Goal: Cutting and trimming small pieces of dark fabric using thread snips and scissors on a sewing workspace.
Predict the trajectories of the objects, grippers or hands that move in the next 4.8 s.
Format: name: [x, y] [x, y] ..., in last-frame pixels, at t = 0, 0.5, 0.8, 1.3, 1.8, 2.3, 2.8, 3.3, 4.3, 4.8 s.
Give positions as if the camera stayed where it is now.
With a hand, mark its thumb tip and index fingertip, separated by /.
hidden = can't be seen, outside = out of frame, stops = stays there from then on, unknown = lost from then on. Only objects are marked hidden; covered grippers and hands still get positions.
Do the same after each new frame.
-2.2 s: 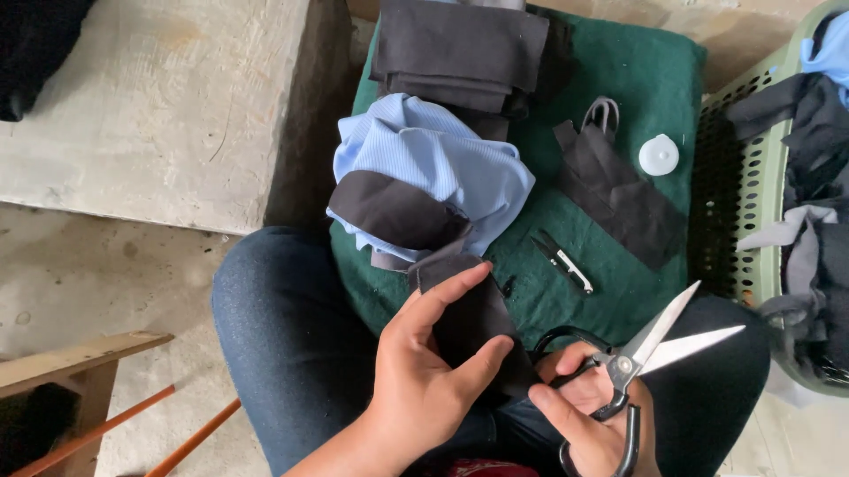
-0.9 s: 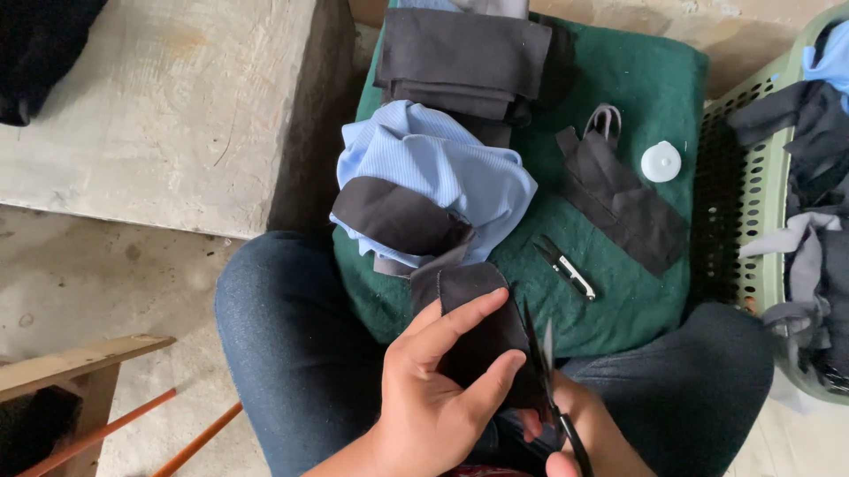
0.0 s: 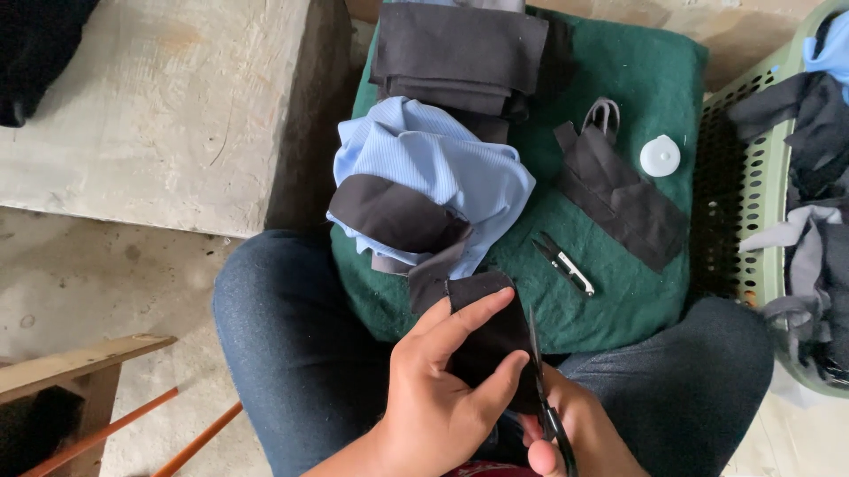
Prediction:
black-handled scissors: [548, 411] [545, 413] [545, 411] [545, 410] [596, 362] [623, 361] [638, 402] [625, 401] [600, 396] [608, 400]
folded dark fabric strip: [494, 341] [492, 340] [492, 340] [490, 338] [471, 312] [474, 320] [486, 337] [481, 322] [460, 323] [465, 326]
left hand: [521, 353]/[509, 293] [519, 351]/[507, 292] [518, 350]/[506, 291] [518, 350]/[505, 292] [501, 332]/[472, 262] [496, 336]/[449, 252] [472, 320]/[451, 266] [470, 311]/[446, 253] [421, 277]/[417, 252] [434, 284]/[436, 254]
right hand: [533, 436]/[501, 395] [513, 394]/[503, 408] [508, 406]/[503, 388] [516, 421]/[505, 402] [535, 405]/[538, 372] [551, 380]/[551, 393] [557, 398]/[545, 398] [551, 399]/[551, 428] [567, 370]/[533, 399] [576, 371]/[539, 406]

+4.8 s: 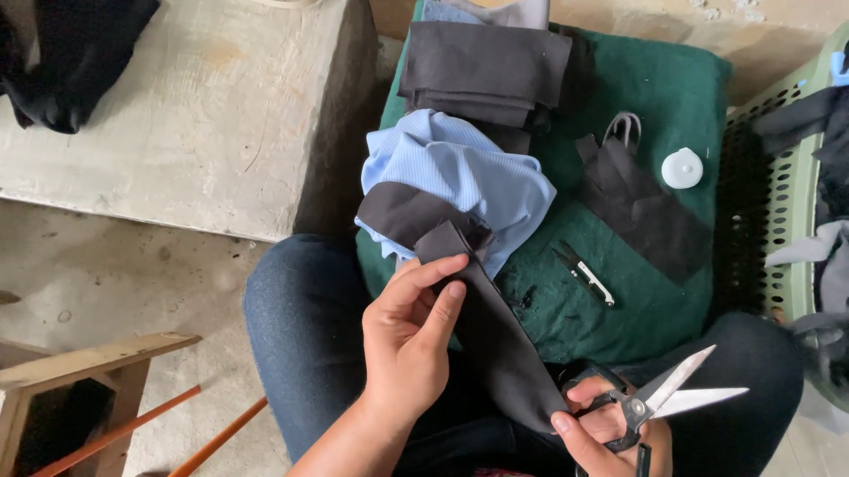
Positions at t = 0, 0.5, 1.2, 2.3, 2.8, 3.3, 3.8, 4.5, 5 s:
black-handled scissors: [633, 411] [647, 414] [673, 409] [647, 412] [632, 412] [634, 419] [608, 409] [569, 420] [564, 423]
folded dark fabric strip: [491, 331] [510, 339] [552, 395] [528, 371] [509, 345] [508, 346] [515, 346] [514, 355] [513, 359]
left hand: [464, 289]/[467, 260] [492, 307]/[499, 263] [537, 373]/[549, 358] [527, 338]/[515, 300] [534, 345]/[513, 290] [540, 354]/[511, 280] [547, 365]/[521, 287] [547, 374]/[534, 296] [538, 372]/[534, 300]
right hand: [600, 381]/[563, 414] [592, 394]/[570, 416] [585, 413]/[582, 433] [595, 402]/[578, 427] [565, 432]/[573, 412] [562, 440]/[574, 417] [571, 444]/[575, 422] [558, 435]/[565, 463] [544, 446]/[550, 458]

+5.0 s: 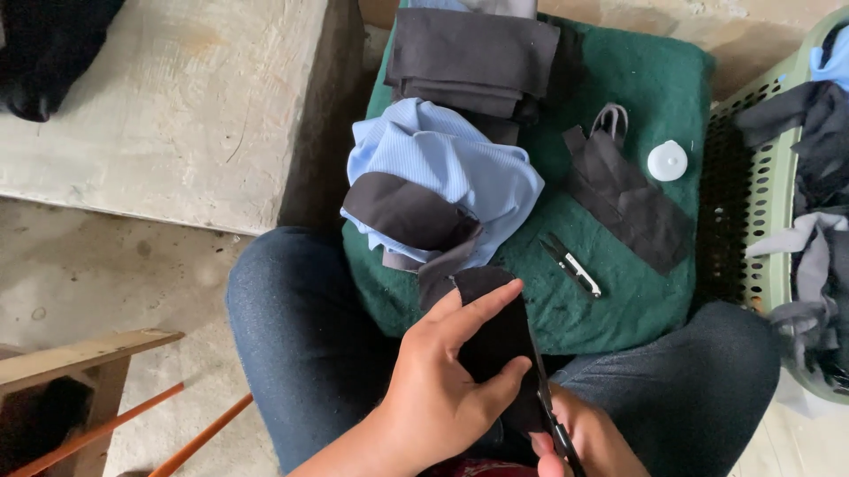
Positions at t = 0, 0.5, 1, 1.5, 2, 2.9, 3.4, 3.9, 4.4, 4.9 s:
black-handled scissors: [549, 409] [620, 375] [628, 357] [632, 356] [623, 376] [563, 424] [558, 416] stops
folded dark fabric strip: [499, 344] [499, 336] [514, 354] [516, 365] [512, 351] [510, 345] [506, 343] stops
left hand: [524, 358]/[519, 286] [530, 362]/[518, 285] [549, 384]/[545, 312] [556, 387]/[553, 351] [542, 365]/[542, 329] [536, 357]/[529, 311] [533, 356]/[524, 305] [533, 356]/[525, 302] [532, 356]/[522, 298] [527, 354]/[519, 296]
right hand: [530, 432]/[535, 444] [549, 402]/[574, 371] [552, 371]/[565, 358] [554, 368]/[567, 365] [542, 396]/[560, 381] [534, 441]/[555, 457] [553, 434]/[547, 453] [558, 437]/[543, 456] [527, 427]/[525, 431] [539, 432]/[532, 442]

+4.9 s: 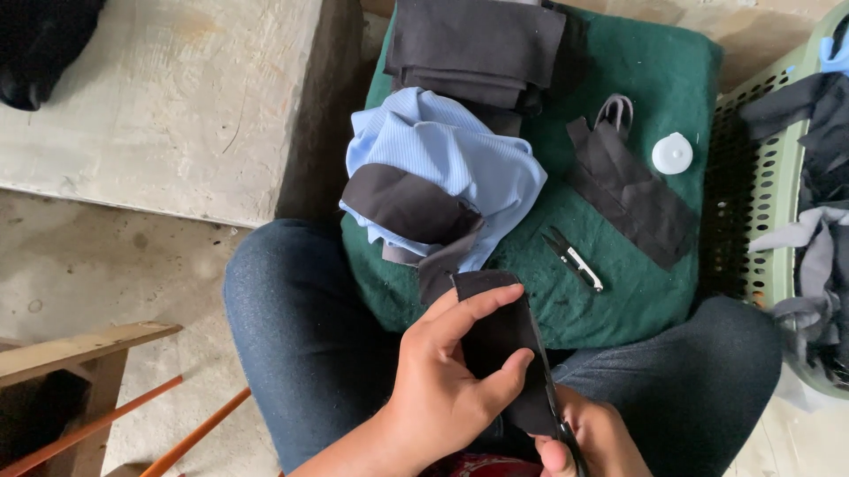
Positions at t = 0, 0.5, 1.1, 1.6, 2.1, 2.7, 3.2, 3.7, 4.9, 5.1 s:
black-handled scissors: [556, 411] [553, 410] [552, 408] [548, 401] [545, 399] stops
folded dark fabric strip: [500, 342] [498, 339] [495, 335] [492, 332] [478, 332] [476, 331] [480, 327] [492, 334] stops
left hand: [528, 352]/[520, 293] [524, 349]/[516, 292] [522, 346]/[514, 290] [520, 344]/[510, 283] [506, 323]/[510, 299] [511, 333]/[508, 302] [514, 336]/[508, 296] [519, 345]/[514, 298] stops
right hand: [538, 429]/[531, 439] [537, 433]/[517, 414] [533, 427]/[522, 422] [519, 414]/[528, 417] [516, 433]/[537, 442] [519, 438]/[533, 440] [538, 419]/[530, 436] [542, 435]/[530, 428] [524, 426]/[529, 430] [529, 431]/[528, 432]

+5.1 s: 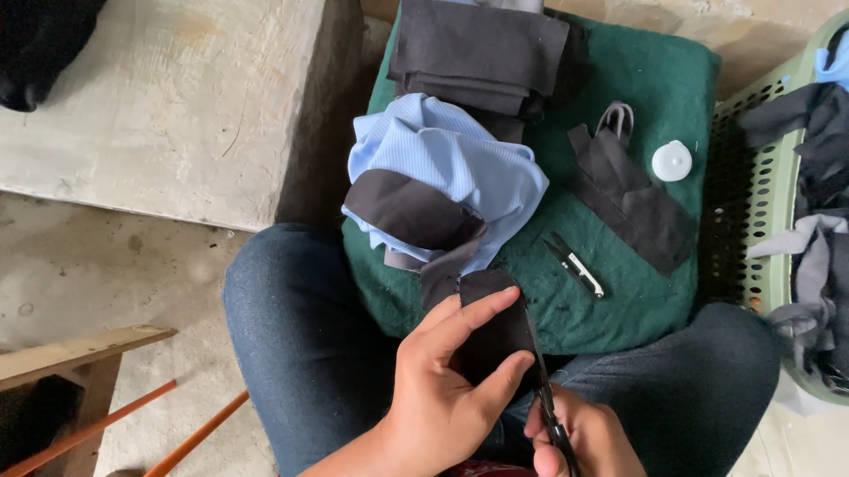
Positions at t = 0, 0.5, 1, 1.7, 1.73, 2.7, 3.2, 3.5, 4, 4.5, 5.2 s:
black-handled scissors: [547, 399] [545, 398] [546, 400] [547, 400] [547, 400] [608, 378] [603, 383] [605, 393] [582, 395] [556, 413] [553, 411]
folded dark fabric strip: [497, 338] [497, 338] [495, 337] [490, 338] [490, 339] [497, 342] [504, 356] [504, 352] [506, 347] stops
left hand: [527, 353]/[513, 292] [527, 354]/[511, 293] [529, 352]/[511, 293] [524, 354]/[504, 294] [525, 354]/[504, 294] [533, 367]/[513, 304] [508, 335]/[501, 293] [507, 334]/[510, 315] [526, 352]/[526, 320] [529, 357]/[525, 311] [528, 357]/[520, 308]
right hand: [532, 437]/[530, 437] [513, 432]/[533, 438] [533, 431]/[533, 437] [528, 429]/[533, 439] [518, 427]/[534, 439] [538, 392]/[550, 377] [540, 404]/[548, 381] [544, 407]/[549, 391] [583, 385]/[549, 403] [526, 395]/[545, 429] [565, 424]/[554, 450]

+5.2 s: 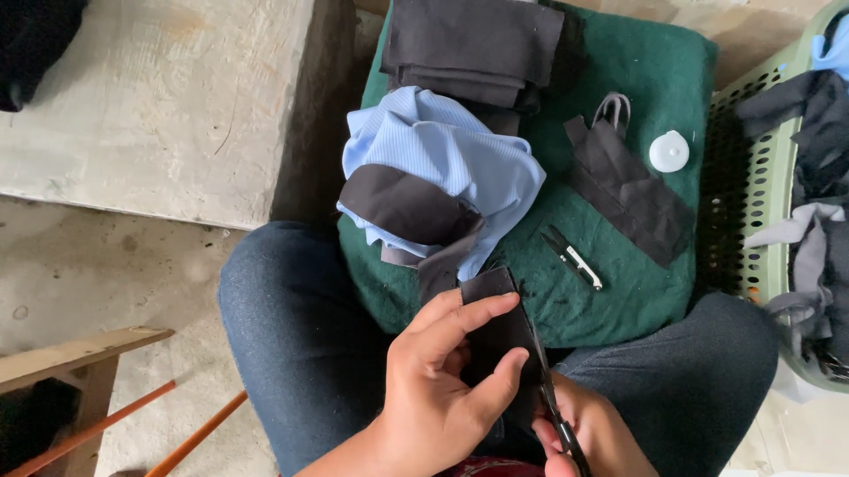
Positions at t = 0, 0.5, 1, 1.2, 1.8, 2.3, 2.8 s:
folded dark fabric strip: [500, 338] [498, 337] [495, 335] [495, 335] [487, 332] stops
left hand: [524, 352]/[515, 303] [520, 352]/[510, 300] [520, 349]/[510, 297] [518, 349]/[507, 297] [513, 346]/[502, 297] stops
right hand: [564, 416]/[552, 443] [529, 421]/[535, 441] [531, 426]/[537, 438] [522, 425]/[533, 439] [514, 432]/[534, 436] [526, 436]/[531, 436] [514, 435]/[533, 433]

